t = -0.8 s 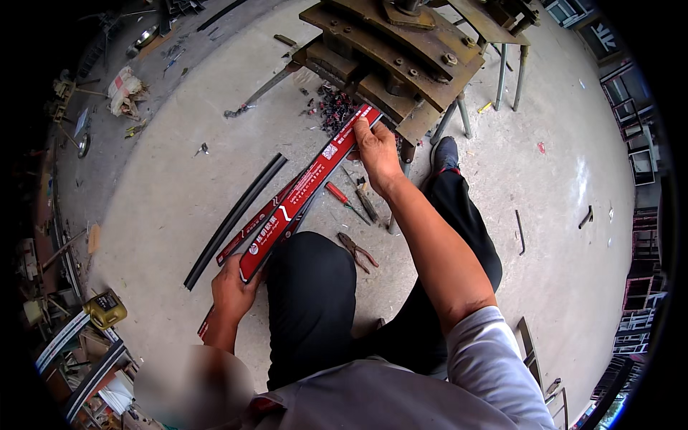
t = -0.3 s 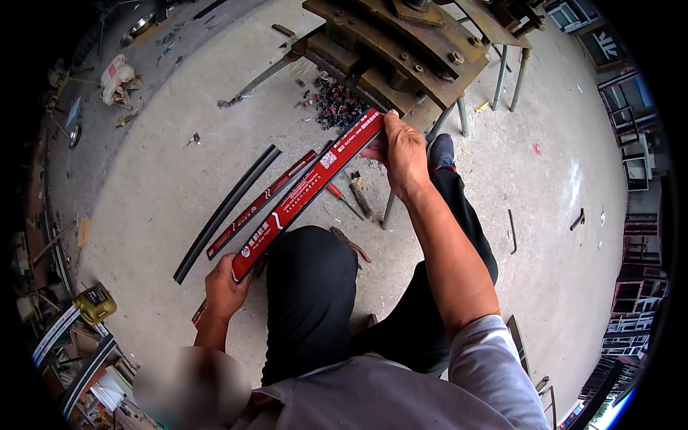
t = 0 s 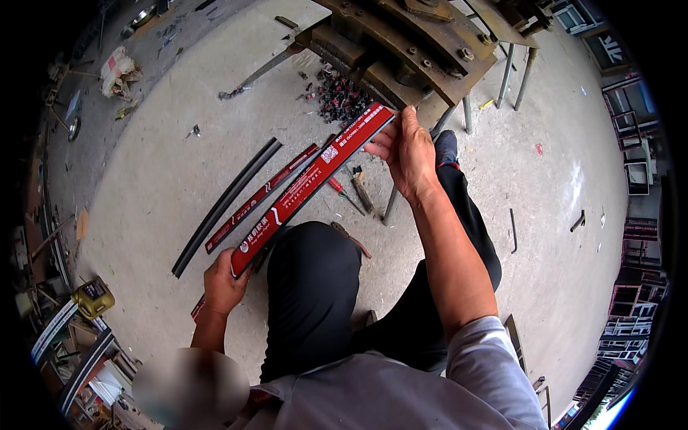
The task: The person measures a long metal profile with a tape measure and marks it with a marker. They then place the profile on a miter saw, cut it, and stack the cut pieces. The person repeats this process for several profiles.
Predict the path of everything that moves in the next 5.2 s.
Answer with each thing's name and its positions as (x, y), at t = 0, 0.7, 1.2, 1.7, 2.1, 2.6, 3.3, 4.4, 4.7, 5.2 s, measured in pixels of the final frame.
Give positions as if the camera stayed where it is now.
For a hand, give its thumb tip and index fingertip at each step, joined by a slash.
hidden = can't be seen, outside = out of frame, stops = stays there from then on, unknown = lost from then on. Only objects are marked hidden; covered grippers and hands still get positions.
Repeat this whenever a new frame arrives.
long metal profile with red printed film: (305, 185) (296, 193) (298, 198) (288, 174) (303, 174) (307, 174) (314, 181) (303, 166) (302, 166) (309, 169)
left hand: (249, 267)/(236, 249) (242, 273)/(228, 255) (239, 274)/(225, 255) (242, 260)/(229, 243) (258, 256)/(244, 239) (260, 262)/(250, 249) (272, 278)/(257, 259) (248, 251)/(234, 233) stops
right hand: (410, 105)/(380, 112) (382, 121)/(386, 125) (380, 135)/(389, 138) (346, 161)/(358, 169) (338, 123)/(332, 136) (339, 119)/(334, 128) (345, 122)/(343, 134) (343, 108)/(337, 117) (346, 100)/(338, 109) (349, 101)/(342, 112)

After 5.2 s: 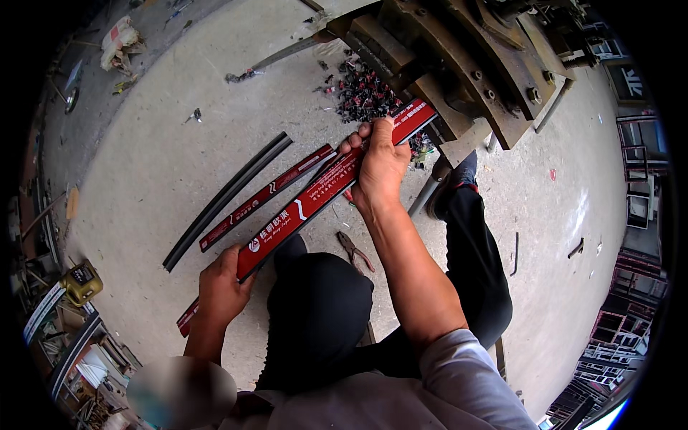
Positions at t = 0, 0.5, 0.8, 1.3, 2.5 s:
long metal profile with red printed film: (328, 186) (327, 183) (325, 178) (317, 171) (319, 174)
left hand: (251, 270)/(239, 245) (255, 269)/(241, 241) (249, 264)/(235, 236) (237, 246)/(229, 224) (240, 259)/(227, 235)
right hand: (386, 113)/(375, 125) (382, 112)/(370, 125) (382, 111)/(368, 123) (378, 108)/(367, 117) (379, 107)/(362, 120)

